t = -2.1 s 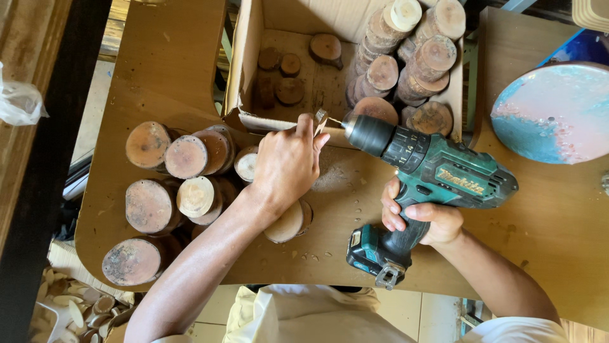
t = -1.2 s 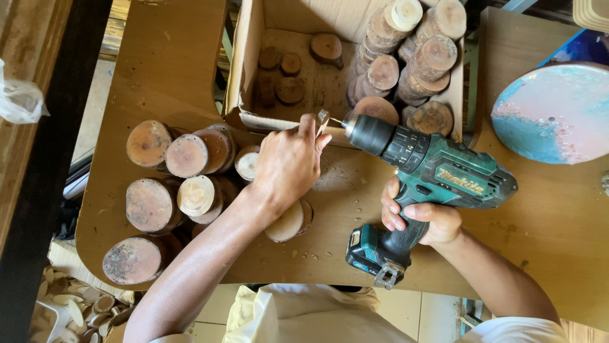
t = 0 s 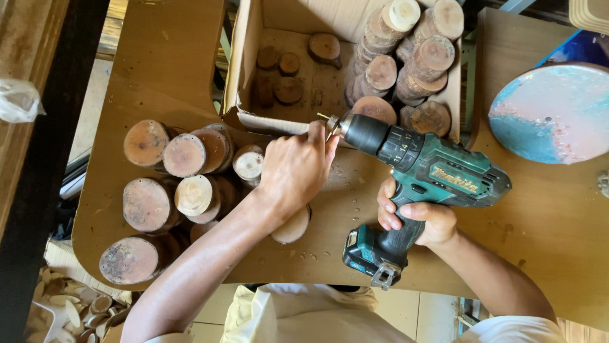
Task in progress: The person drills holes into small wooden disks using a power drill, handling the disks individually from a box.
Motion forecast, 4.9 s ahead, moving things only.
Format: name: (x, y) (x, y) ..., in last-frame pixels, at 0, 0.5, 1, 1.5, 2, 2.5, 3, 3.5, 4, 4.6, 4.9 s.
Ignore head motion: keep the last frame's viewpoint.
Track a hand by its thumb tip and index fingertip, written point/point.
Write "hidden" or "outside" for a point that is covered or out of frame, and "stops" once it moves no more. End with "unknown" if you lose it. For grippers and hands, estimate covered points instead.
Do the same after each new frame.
green Makita cordless drill: (427, 175) (427, 176) (426, 176) (426, 176) (427, 176) (427, 177) (428, 178) (430, 180) (432, 180) (428, 163) (426, 162)
small thin wooden disk: (330, 129) (329, 128) (328, 127) (325, 126) (322, 124) (330, 127) (323, 124) (317, 123) (278, 104) (275, 144) (290, 154)
left hand: (334, 141)/(316, 140) (330, 142)/(315, 138) (329, 139)/(315, 137) (326, 138)/(310, 137) (323, 136)/(307, 136) (331, 141)/(316, 136) (325, 136)/(308, 135) (317, 135)/(302, 136) (280, 116)/(263, 116) (269, 154)/(275, 121) (288, 166)/(290, 143)
right hand: (404, 215)/(388, 194) (404, 216)/(386, 195) (403, 215)/(387, 194) (403, 215)/(386, 194) (404, 216)/(388, 195) (403, 216)/(387, 195) (403, 216)/(387, 196) (403, 219)/(387, 199) (405, 217)/(390, 195) (409, 199)/(391, 175) (408, 198)/(390, 175)

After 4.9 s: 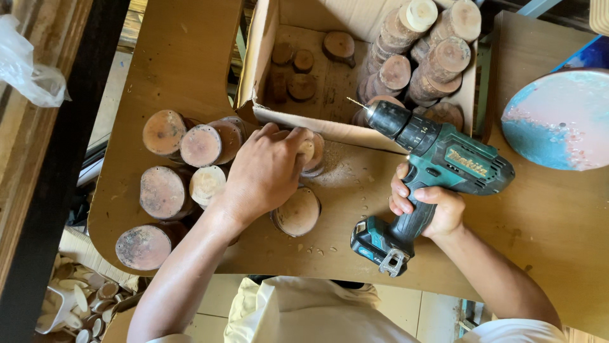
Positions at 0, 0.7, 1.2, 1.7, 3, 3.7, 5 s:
thick brown wooden disk: (277, 88) (277, 88) (277, 88) hidden (304, 53) (353, 56) (325, 111)
left hand: (301, 160)/(304, 138) (304, 150)/(301, 124) (314, 130)/(312, 101) (300, 84)/(294, 68) (303, 96)/(298, 44) (351, 96)/(359, 23) (324, 124)/(338, 96)

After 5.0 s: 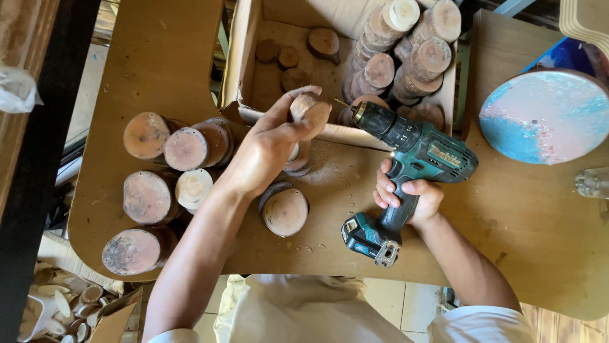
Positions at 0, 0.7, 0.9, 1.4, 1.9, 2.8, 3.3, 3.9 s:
green Makita cordless drill: (419, 159) (419, 158) (418, 157) (419, 158) (441, 176) (442, 177) (442, 173) (445, 169)
thick brown wooden disk: (310, 112) (319, 119) (322, 120) (321, 108) (323, 116) (330, 124) (334, 116) (334, 117)
left hand: (310, 125)/(323, 97) (333, 147)/(323, 92) (335, 148)/(325, 92) (324, 113)/(319, 82) (326, 114)/(330, 92) (332, 112)/(347, 121) (340, 129)/(340, 92) (340, 134)/(341, 93)
right hand: (407, 187)/(387, 171) (407, 187)/(386, 171) (408, 186)/(387, 171) (406, 191)/(383, 167) (419, 215)/(399, 189) (421, 218)/(401, 193) (425, 214)/(403, 190) (431, 214)/(408, 191)

